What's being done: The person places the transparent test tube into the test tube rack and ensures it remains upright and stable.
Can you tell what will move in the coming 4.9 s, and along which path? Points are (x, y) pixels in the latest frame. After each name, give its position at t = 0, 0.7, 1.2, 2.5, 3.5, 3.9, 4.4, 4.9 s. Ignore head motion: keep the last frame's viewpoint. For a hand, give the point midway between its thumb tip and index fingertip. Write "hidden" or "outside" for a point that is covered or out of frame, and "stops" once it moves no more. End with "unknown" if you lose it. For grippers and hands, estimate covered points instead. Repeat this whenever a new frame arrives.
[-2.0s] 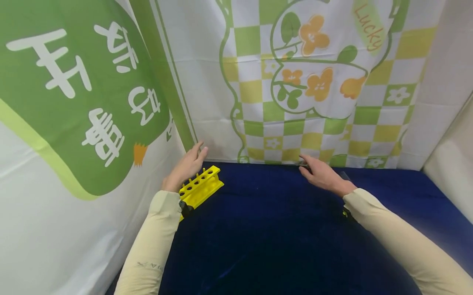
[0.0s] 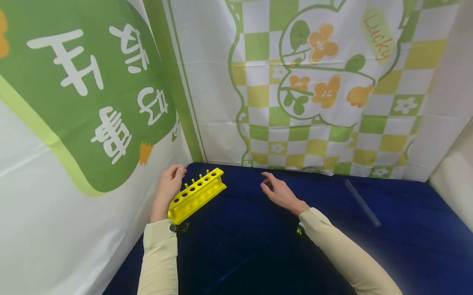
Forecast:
left hand: (179, 166) (172, 173) (164, 181) (168, 202) stops
right hand: (254, 179) (249, 176) (245, 176) (234, 175) (226, 177) (224, 178) (222, 177) (221, 177)

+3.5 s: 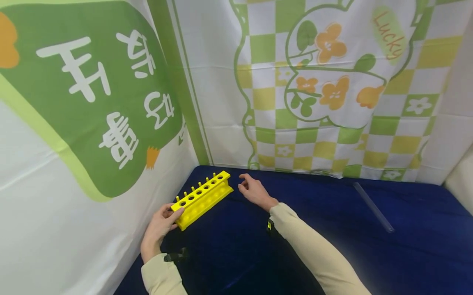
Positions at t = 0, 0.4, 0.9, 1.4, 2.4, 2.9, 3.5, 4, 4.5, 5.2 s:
yellow test tube rack: (202, 200) (203, 199) (203, 199) (205, 201) (207, 203) (208, 203) (212, 201) (213, 201) (215, 201) (220, 200)
left hand: (176, 206) (176, 205) (175, 204) (176, 204) (177, 204) (178, 202) (181, 200) (183, 199) (183, 198) (187, 195)

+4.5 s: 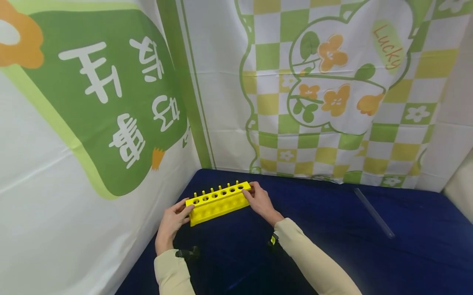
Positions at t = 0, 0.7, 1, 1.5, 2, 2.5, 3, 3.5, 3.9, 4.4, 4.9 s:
yellow test tube rack: (218, 203) (223, 202) (225, 202) (228, 200) (230, 200) (233, 200) (237, 200) (241, 201) (242, 201) (246, 202) (249, 202)
left hand: (186, 199) (190, 197) (193, 196) (195, 195) (198, 194) (201, 193) (205, 192) (210, 193) (211, 194) (214, 195) (218, 195)
right hand: (238, 186) (243, 186) (246, 186) (249, 186) (251, 186) (254, 186) (259, 186) (263, 186) (264, 187) (266, 187) (271, 188)

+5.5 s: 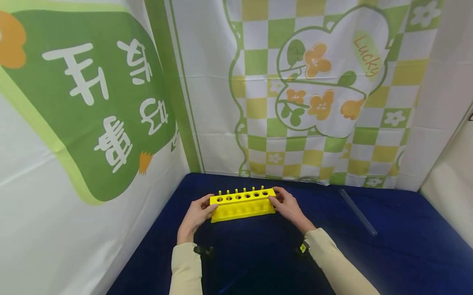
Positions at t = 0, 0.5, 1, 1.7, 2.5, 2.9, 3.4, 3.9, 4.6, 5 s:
yellow test tube rack: (242, 205) (247, 204) (252, 205) (256, 204) (264, 204) (265, 205) (269, 204) (275, 204) (281, 203) (282, 203)
left hand: (210, 198) (214, 196) (219, 195) (223, 195) (229, 195) (231, 194) (235, 194) (241, 193) (247, 191) (249, 191)
right hand: (263, 191) (268, 191) (273, 192) (277, 193) (285, 193) (286, 193) (290, 193) (296, 193) (301, 193) (303, 193)

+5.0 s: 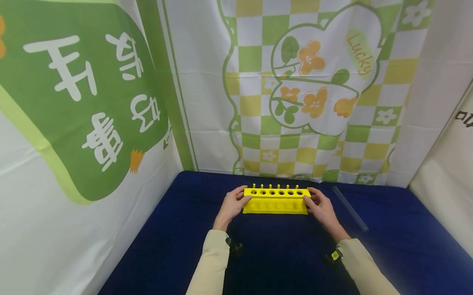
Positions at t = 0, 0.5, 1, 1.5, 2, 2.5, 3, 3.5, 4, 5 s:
yellow test tube rack: (276, 201) (279, 200) (282, 200) (286, 200) (289, 200) stops
left hand: (243, 189) (246, 188) (248, 187) (252, 187) stops
right hand: (297, 191) (300, 190) (303, 190) (307, 190) (311, 191) (312, 191) (311, 191) (311, 191) (312, 192) (315, 191)

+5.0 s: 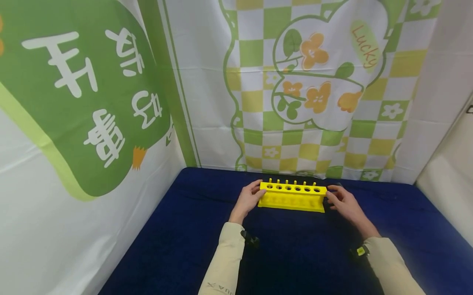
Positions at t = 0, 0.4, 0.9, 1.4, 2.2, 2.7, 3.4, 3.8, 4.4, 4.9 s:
right hand: (318, 188) (322, 187) (324, 188) (327, 188) (330, 189) (331, 190) (335, 187) (337, 188) (339, 191) (340, 196)

